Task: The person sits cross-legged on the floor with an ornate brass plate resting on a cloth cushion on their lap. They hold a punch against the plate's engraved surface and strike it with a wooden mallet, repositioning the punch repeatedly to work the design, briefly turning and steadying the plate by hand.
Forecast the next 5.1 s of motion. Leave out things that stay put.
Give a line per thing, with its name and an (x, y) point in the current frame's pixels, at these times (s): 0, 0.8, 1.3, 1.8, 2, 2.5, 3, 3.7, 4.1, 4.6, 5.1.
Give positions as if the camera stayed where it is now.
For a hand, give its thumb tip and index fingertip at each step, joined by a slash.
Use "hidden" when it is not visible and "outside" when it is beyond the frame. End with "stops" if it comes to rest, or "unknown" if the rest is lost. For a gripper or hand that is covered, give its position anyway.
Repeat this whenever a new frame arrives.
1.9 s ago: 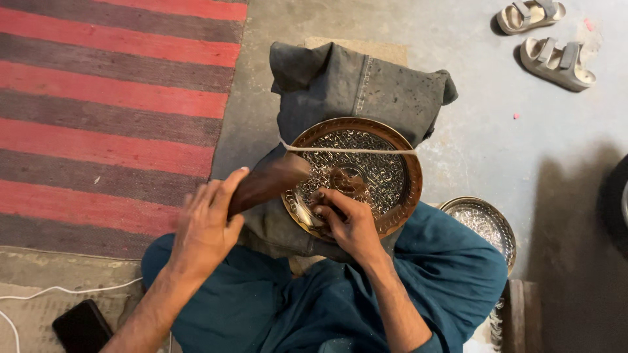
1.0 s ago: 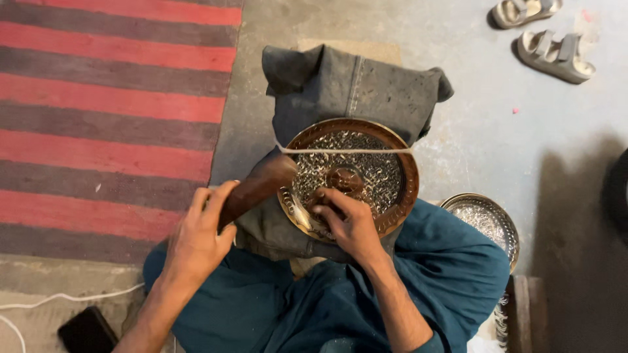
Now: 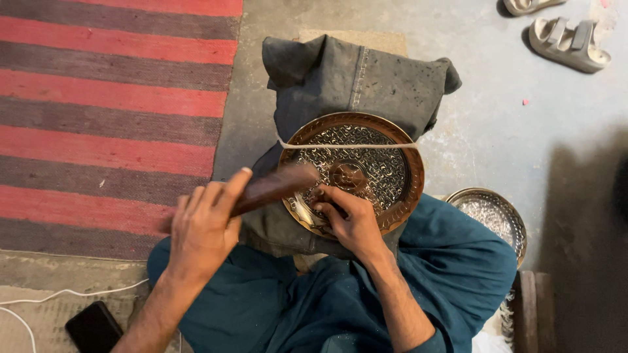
wooden mallet: (249, 197) (254, 220) (250, 200) (249, 211) (251, 203) (245, 213) (243, 212) (245, 214) (250, 208) (252, 201) (252, 214)
small metal punch: (319, 192) (324, 194) (323, 196) (321, 201) (321, 197) (321, 202) (320, 202) (320, 202) (320, 200) (317, 200) (319, 205)
left hand: (237, 215)/(247, 171) (253, 252)/(243, 206) (243, 234)/(239, 182) (243, 226)/(247, 179) (242, 225)/(245, 178) (241, 229)/(250, 183) (242, 223)/(250, 183) (240, 227)/(249, 186) (246, 225)/(244, 181) (253, 232)/(242, 191) (249, 227)/(251, 181)

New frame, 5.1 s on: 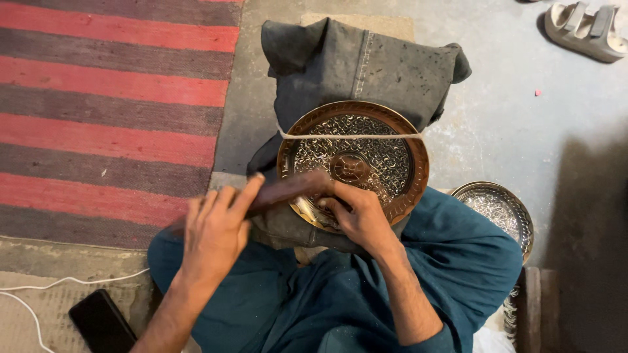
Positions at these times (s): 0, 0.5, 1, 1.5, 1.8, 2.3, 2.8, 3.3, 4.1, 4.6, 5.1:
wooden mallet: (253, 203) (244, 205) (191, 250) (203, 244) (206, 245) (203, 248) (246, 253) (267, 226) (259, 208) (250, 225) (244, 228)
small metal punch: (323, 195) (322, 187) (450, 201) (410, 250) (391, 273) (364, 200) (330, 187) (328, 188) (325, 190) (328, 194) (328, 195)
left hand: (250, 216)/(252, 169) (239, 224)/(246, 180) (204, 274)/(182, 249) (210, 258)/(191, 242) (211, 259)/(192, 246) (213, 267)/(193, 250) (260, 274)/(242, 253) (267, 260)/(250, 215) (253, 239)/(247, 190) (254, 239)/(242, 191) (249, 237)/(249, 195)
right hand: (324, 202)/(319, 187) (326, 199)/(321, 180) (453, 201)/(454, 195) (371, 235)/(368, 219) (392, 280)/(383, 266) (369, 203)/(362, 184) (330, 200)/(326, 184) (329, 202)/(322, 188) stops

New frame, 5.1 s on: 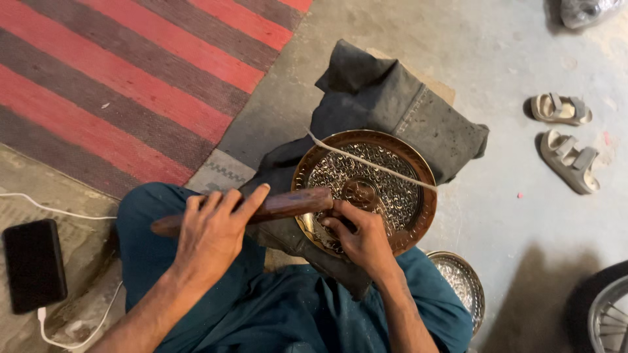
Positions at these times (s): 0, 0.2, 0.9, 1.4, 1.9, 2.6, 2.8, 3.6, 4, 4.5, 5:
wooden mallet: (245, 212) (245, 213) (246, 213) (252, 213) (261, 217) (253, 216) (252, 216) (260, 201) (256, 215) (260, 202) (265, 211)
left hand: (244, 222)/(264, 183) (238, 225)/(262, 184) (244, 229)/(261, 181) (243, 243)/(243, 192) (247, 246)/(257, 196) (247, 233)/(268, 186) (248, 233)/(267, 186) (253, 234)/(261, 187) (251, 234)/(260, 188) (251, 233)/(260, 188) (252, 243)/(251, 195)

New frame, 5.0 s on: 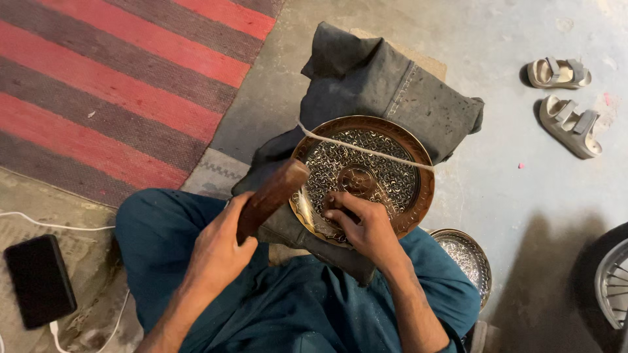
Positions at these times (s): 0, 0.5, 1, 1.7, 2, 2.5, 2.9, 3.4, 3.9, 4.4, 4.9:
wooden mallet: (263, 204) (256, 210) (248, 212) (265, 203) (270, 207) (258, 213) (262, 214) (261, 213) (258, 207) (215, 212) (182, 225)
small metal punch: (331, 201) (330, 204) (335, 198) (337, 204) (336, 203) (336, 207) (336, 207) (336, 206) (333, 203) (413, 206) hidden
left hand: (253, 237)/(247, 189) (251, 227)/(260, 179) (241, 234)/(252, 186) (256, 234)/(255, 182) (255, 233)/(268, 183) (253, 229)/(269, 183) (256, 230)/(265, 182) (254, 229)/(268, 186) (253, 224)/(263, 178) (216, 244)/(199, 205) (188, 246)/(172, 227)
right hand: (329, 214)/(329, 196) (329, 214)/(327, 199) (333, 213)/(331, 195) (335, 217)/(336, 200) (334, 217)/(335, 202) (333, 218)/(335, 201) (335, 217)/(333, 199) (333, 218)/(334, 202) (333, 217)/(332, 200) (415, 207)/(418, 197) (358, 278)/(361, 262)

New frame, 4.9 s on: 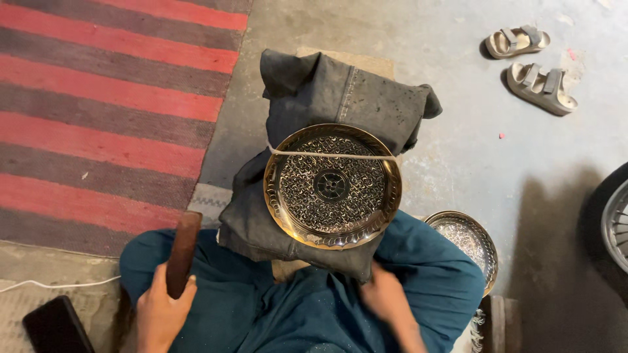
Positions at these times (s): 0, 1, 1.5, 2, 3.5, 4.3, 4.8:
wooden mallet: (182, 259) (273, 306) (273, 306) (273, 306) (273, 306) (273, 300) (199, 273)
small metal punch: hidden hidden hidden hidden (424, 266) (303, 200) (296, 198)
left hand: (192, 278)/(174, 263) (233, 290)/(237, 266) (277, 209)/(270, 199) (277, 156)/(277, 145) (219, 231)/(209, 210) (273, 323)/(266, 290) (210, 311)/(202, 266)
right hand: (364, 276)/(364, 260) (402, 260)/(411, 277) (405, 155)/(396, 157) (412, 161)/(399, 174) (424, 272)/(421, 261) (300, 212)/(298, 202) (295, 209)/(293, 196)

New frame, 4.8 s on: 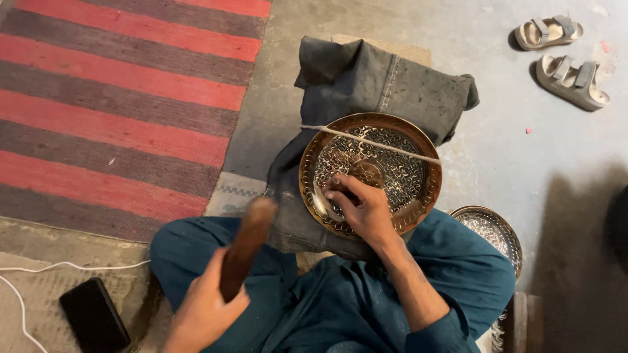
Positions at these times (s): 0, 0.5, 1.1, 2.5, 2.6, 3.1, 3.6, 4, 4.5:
wooden mallet: (243, 253) (276, 188) (265, 189) (259, 187) (270, 177) (265, 190) (258, 195) (244, 232) (263, 196)
left hand: (246, 292)/(237, 248) (256, 225)/(264, 171) (255, 209)/(270, 161) (253, 204)/(268, 161) (252, 206)/(268, 161) (256, 206)/(267, 164) (248, 212)/(260, 170) (253, 255)/(238, 227) (251, 226)/(245, 184)

